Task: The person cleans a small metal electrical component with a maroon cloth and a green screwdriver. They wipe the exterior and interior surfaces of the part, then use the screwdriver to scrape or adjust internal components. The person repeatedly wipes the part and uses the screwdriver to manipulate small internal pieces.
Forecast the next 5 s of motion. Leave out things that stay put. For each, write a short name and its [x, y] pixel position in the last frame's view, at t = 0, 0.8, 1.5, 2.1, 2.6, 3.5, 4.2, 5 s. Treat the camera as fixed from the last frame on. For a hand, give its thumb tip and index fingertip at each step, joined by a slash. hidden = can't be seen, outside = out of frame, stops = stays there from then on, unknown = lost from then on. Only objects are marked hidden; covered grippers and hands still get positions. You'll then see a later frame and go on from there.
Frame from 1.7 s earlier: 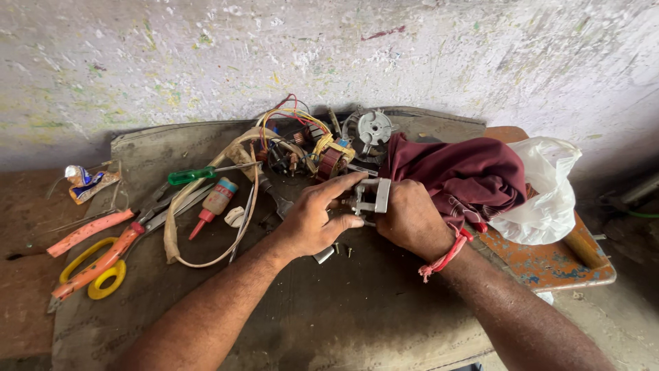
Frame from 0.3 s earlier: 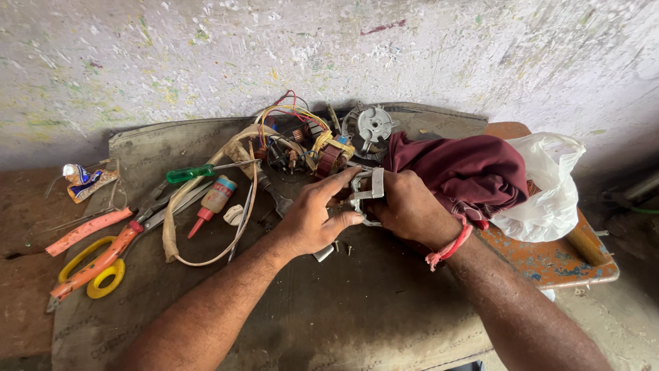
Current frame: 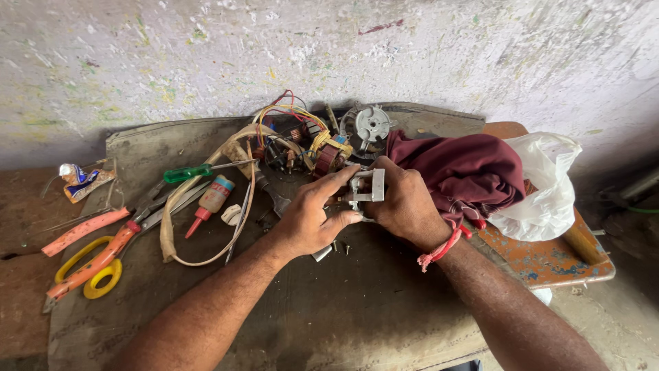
silver metal motor bracket: [367, 192] [362, 181] [364, 189] [359, 195] [363, 199] [342, 171] [372, 154] [366, 159]
left hand: [357, 218]/[356, 165] [356, 207]/[342, 158] [354, 216]/[343, 180] [362, 220]/[349, 178] [360, 221]/[351, 178] [328, 165]/[343, 179] [367, 159]/[383, 169] [368, 162]/[377, 170]
right hand: [360, 201]/[369, 181] [405, 168]/[410, 165] [401, 134]/[405, 135] [379, 161]/[390, 164] [373, 174]/[385, 171] [411, 149]/[419, 149] [403, 149]/[408, 150] [394, 166]/[396, 164]

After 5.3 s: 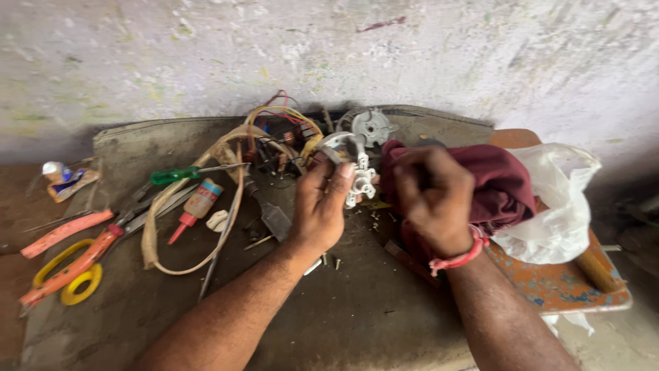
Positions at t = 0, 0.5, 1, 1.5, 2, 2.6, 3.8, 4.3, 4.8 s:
silver metal motor bracket: [350, 168] [341, 165] [341, 165] [354, 166] [359, 166] [376, 189] [383, 214] [382, 199] [385, 201]
maroon cloth: [474, 190] [468, 190] [468, 190] [468, 190] [460, 193] [467, 191] [465, 188] [474, 191] [475, 192]
left hand: [348, 166]/[360, 163] [337, 161]/[351, 167] [334, 162]/[350, 162] [353, 174]/[358, 147] [371, 187]/[369, 165] [384, 213]/[382, 205] [381, 229]/[365, 233] [383, 221]/[372, 218] [380, 214]/[382, 213]
right hand: [403, 169]/[402, 164] [365, 198]/[361, 163] [377, 191]/[394, 163] [369, 201]/[367, 163] [414, 175]/[414, 152] [404, 164]/[407, 163] [385, 189]/[381, 187] [401, 180]/[399, 174] [403, 159]/[411, 166]

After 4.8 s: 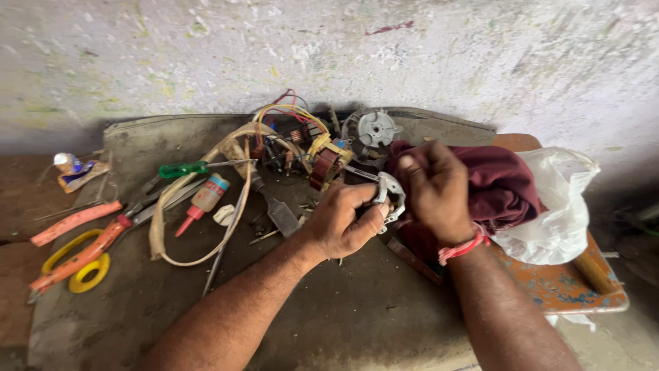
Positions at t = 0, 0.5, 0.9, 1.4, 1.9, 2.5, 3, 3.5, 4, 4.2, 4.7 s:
silver metal motor bracket: [388, 198] [382, 194] [381, 198] [365, 158] [368, 181] [372, 187] [367, 198] [374, 199] [370, 209] [376, 202] [371, 208]
maroon cloth: [476, 191] [472, 191] [474, 193] [472, 188] [470, 187] [458, 196] [458, 189] [463, 201] [463, 189] [463, 200] [463, 188]
left hand: [383, 210]/[385, 210] [379, 204]/[381, 207] [380, 202]/[381, 208] [368, 181]/[369, 142] [372, 216]/[359, 154] [376, 205]/[368, 165] [377, 215]/[372, 177] [375, 209]/[384, 182] [377, 217]/[380, 190] [378, 213]/[385, 193] [376, 218]/[379, 194]
right hand: [406, 158]/[413, 165] [387, 174]/[395, 181] [410, 154]/[412, 165] [368, 198]/[380, 155] [387, 208]/[381, 165] [436, 159]/[435, 154] [404, 231]/[383, 205] [395, 192]/[400, 192] [399, 229]/[394, 217] [398, 193]/[399, 196] [395, 224]/[395, 216]

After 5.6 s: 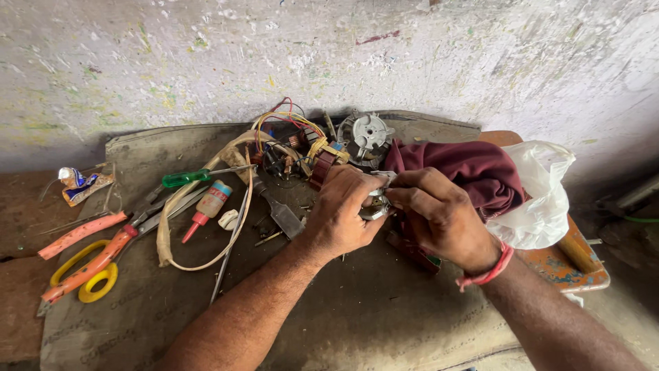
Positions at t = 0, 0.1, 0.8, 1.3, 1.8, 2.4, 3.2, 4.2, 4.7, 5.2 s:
silver metal motor bracket: [377, 196] [375, 193] [374, 183] [378, 187] [382, 186] [376, 190] [376, 188] [371, 194] [389, 192] [367, 155]
left hand: [385, 208]/[386, 179] [385, 204]/[382, 178] [383, 196]/[359, 168] [395, 211]/[369, 180] [386, 202]/[369, 181] [386, 209]/[375, 168] [387, 201]/[375, 165] [379, 207]/[372, 185] [394, 217]/[378, 163] [354, 181]/[367, 145]
right hand: [404, 206]/[391, 194] [400, 200]/[395, 186] [407, 191]/[415, 164] [398, 187]/[404, 180] [444, 150]/[447, 152] [387, 163]/[393, 160] [384, 169]/[382, 163] [386, 166]/[378, 164] [432, 150]/[409, 158] [409, 155]/[406, 157]

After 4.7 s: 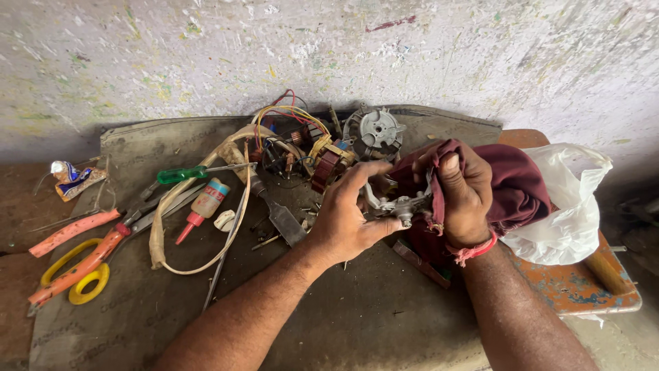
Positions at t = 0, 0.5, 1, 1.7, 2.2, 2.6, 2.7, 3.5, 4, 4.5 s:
silver metal motor bracket: [399, 200] [377, 160] [381, 175] [376, 191] [375, 192] [379, 192] [378, 192] [390, 205] [383, 214] [373, 234]
maroon cloth: [482, 191] [475, 195] [471, 195] [472, 195] [475, 195] [474, 197] [474, 198] [481, 199] [474, 195] [462, 186]
left hand: [404, 227]/[388, 168] [361, 186]/[377, 149] [385, 216]/[369, 160] [364, 177]/[373, 181] [362, 179]/[368, 190] [368, 183]/[367, 198] [368, 180]/[364, 196] [382, 193]/[375, 209] [384, 197]/[380, 183] [390, 209]/[389, 207]
right hand: [449, 157]/[422, 163] [422, 160]/[419, 162] [397, 172]/[407, 166] [405, 174]/[413, 163] [412, 163]/[415, 158] [384, 183]/[391, 179] [393, 174]/[400, 175] [444, 141]/[456, 145] [393, 177]/[392, 172] [501, 125]/[504, 118]

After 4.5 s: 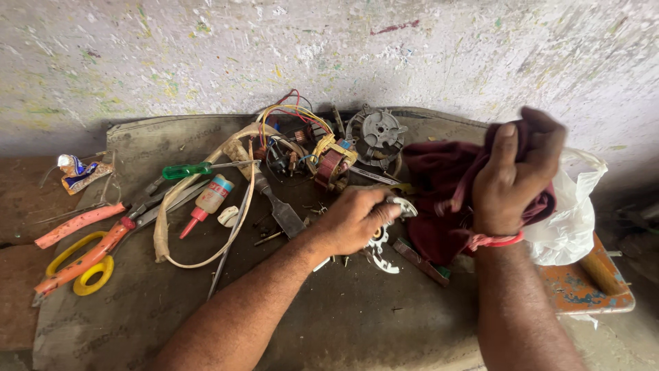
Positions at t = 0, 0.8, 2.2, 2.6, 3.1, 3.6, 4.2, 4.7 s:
silver metal motor bracket: [384, 233] hidden [381, 216] [378, 219] [379, 217] [379, 216] [383, 220] [382, 222]
green-handled screwdriver: [204, 168] [188, 169] [466, 171] [461, 172] [472, 163] [463, 170] [465, 177] [473, 174]
left hand: [402, 208]/[400, 207] [381, 220]/[385, 209] [384, 190]/[389, 181] [379, 189]/[384, 185] [381, 193]/[384, 187] [383, 192]/[387, 189] [387, 194]/[382, 194] [385, 196]/[389, 187]
right hand: [515, 129]/[518, 122] [214, 167]/[219, 163] [413, 184]/[421, 175] [409, 185]/[417, 177] [419, 185]/[427, 174] [408, 187]/[418, 179] [409, 188]/[418, 181] [418, 190]/[428, 182]

